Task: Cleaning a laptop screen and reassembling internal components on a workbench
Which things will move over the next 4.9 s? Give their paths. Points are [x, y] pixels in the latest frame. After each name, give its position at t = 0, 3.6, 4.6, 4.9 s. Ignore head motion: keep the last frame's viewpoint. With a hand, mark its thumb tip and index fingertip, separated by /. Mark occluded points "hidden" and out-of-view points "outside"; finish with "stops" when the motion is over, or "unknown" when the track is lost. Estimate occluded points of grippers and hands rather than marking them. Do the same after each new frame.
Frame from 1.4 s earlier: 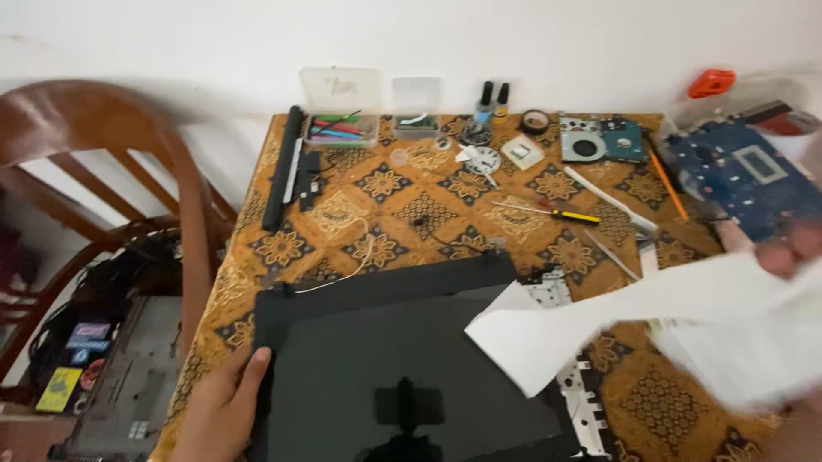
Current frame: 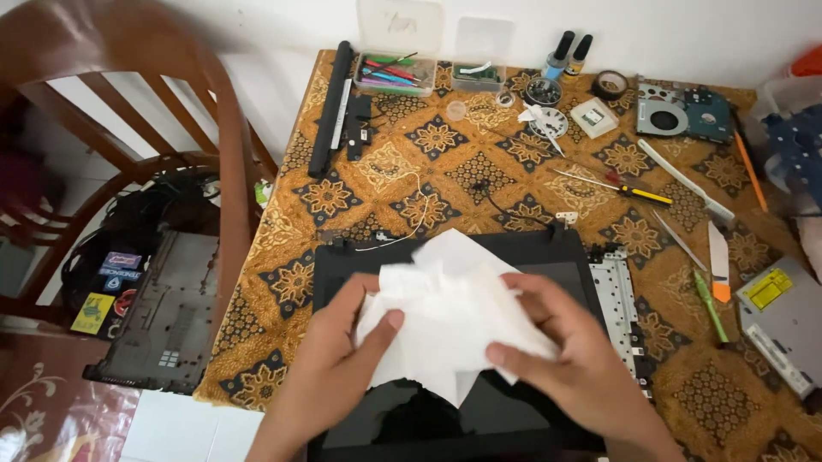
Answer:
white paper towel: [450, 314] [618, 252] [500, 246] [512, 249]
left hand: [397, 311]/[398, 305] [554, 264]/[566, 229] [524, 245]/[509, 222] [513, 265]/[511, 234]

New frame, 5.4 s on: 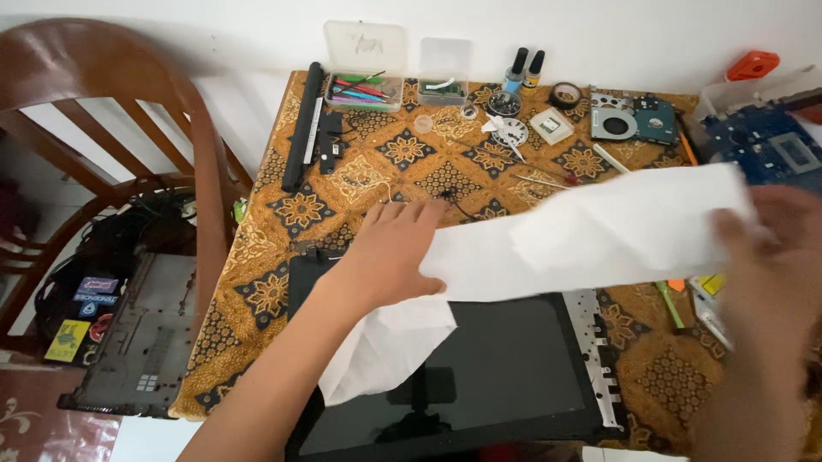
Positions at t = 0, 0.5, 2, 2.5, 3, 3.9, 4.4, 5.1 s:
white paper towel: [527, 250] [489, 284] [555, 267] [563, 285] [570, 301] [545, 312] [492, 351] [499, 309]
left hand: [447, 288]/[445, 210] [459, 300]/[458, 246] [329, 283]/[339, 260] [264, 290]/[286, 276] [554, 382]/[528, 299] [596, 380]/[530, 292] [460, 421]/[416, 333] [497, 368]/[456, 289]
right hand: [718, 215]/[745, 198] [544, 282]/[540, 256] unknown

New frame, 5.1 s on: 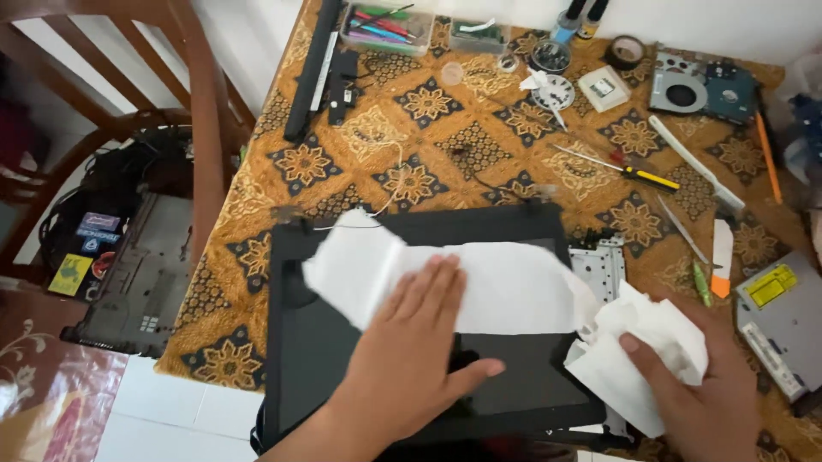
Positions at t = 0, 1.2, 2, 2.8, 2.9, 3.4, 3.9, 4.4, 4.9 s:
white paper towel: [514, 298] [449, 283] [453, 307] [471, 255] [402, 272] [406, 339] [376, 348] [387, 342] [418, 409]
black laptop screen panel: [426, 323] [426, 323] [411, 332] [414, 334] [416, 327] [414, 335] stops
left hand: [505, 366]/[468, 272] [528, 365]/[501, 274] [285, 271]/[275, 282] [277, 265]/[288, 263] [280, 265]/[291, 259] [279, 264]/[283, 253] [281, 264]/[285, 253] [281, 264]/[286, 257] [280, 264]/[291, 248]
right hand: [630, 334]/[661, 297] [572, 373]/[558, 329] [440, 354]/[441, 296] [455, 305]/[453, 266] [412, 316]/[402, 281] [414, 377]/[397, 353] [387, 378]/[372, 358] [388, 384]/[378, 361] outside/[397, 425]

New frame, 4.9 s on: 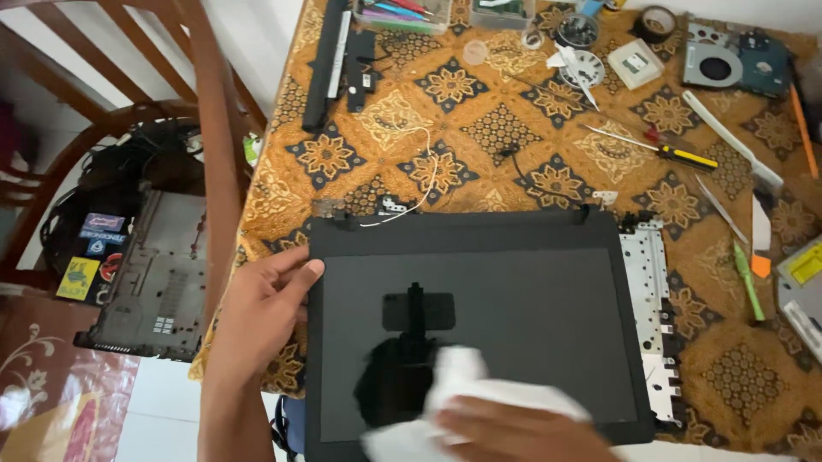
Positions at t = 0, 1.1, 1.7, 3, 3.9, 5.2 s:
white paper towel: [469, 404] [605, 263] [590, 236] [446, 316] [421, 357] [487, 268]
left hand: [317, 263]/[323, 244] [308, 253]/[312, 265] [307, 251]/[318, 263] stops
right hand: outside/[450, 422] [550, 331]/[549, 268] [549, 290]/[534, 261] [420, 361]/[435, 361] [413, 448]/[373, 398] [427, 357]/[418, 275]

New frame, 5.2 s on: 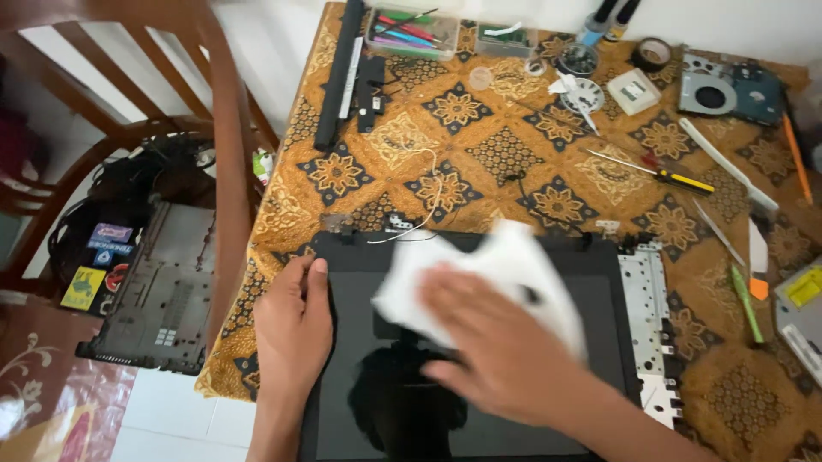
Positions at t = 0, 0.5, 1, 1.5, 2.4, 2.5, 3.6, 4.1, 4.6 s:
white paper towel: [488, 285] [453, 256] [473, 247] [435, 247] [618, 277] [617, 277] [601, 281] [695, 305] [693, 298]
left hand: [318, 266]/[325, 279] [309, 264]/[320, 283] [310, 266]/[319, 290] [311, 266]/[322, 282] [306, 265]/[314, 294] [306, 265]/[315, 292] [305, 266]/[318, 286] stops
right hand: [429, 372]/[421, 290] [400, 333]/[392, 262] [423, 310]/[412, 253] [388, 316]/[394, 275] [505, 278]/[540, 239] [508, 276]/[541, 238] [507, 253]/[536, 221] [645, 284]/[609, 248] [655, 263]/[633, 234]

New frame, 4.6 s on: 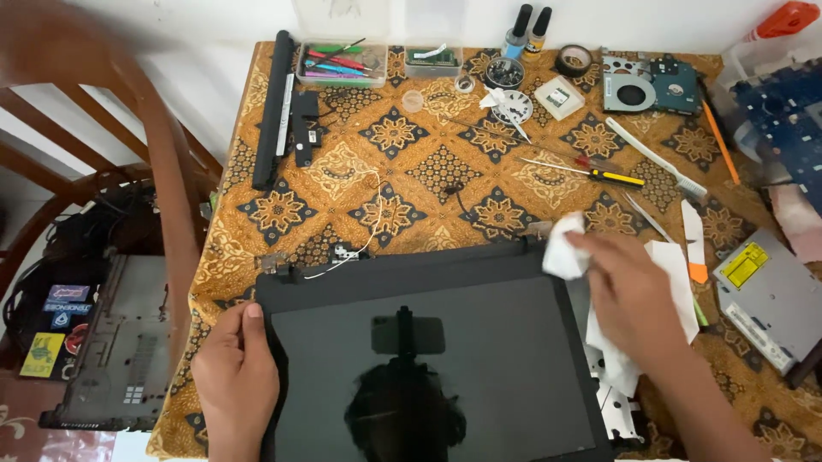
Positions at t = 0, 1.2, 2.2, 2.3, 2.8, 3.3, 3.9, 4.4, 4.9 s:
white paper towel: [629, 293] [623, 289] [628, 299] [633, 302] [641, 304] [642, 298] [603, 297] [431, 333] [353, 314]
black laptop screen panel: [421, 366] [419, 368] [421, 372] [420, 372] [424, 375] [426, 378] [426, 375] [427, 382] [423, 384]
right hand: [592, 262]/[568, 236] [565, 244]/[560, 215] [557, 249]/[548, 251] [561, 249]/[549, 256] [573, 249]/[556, 246] [545, 288]/[536, 277] [514, 281]/[506, 266] [337, 322]/[313, 281] [258, 313]/[245, 303]

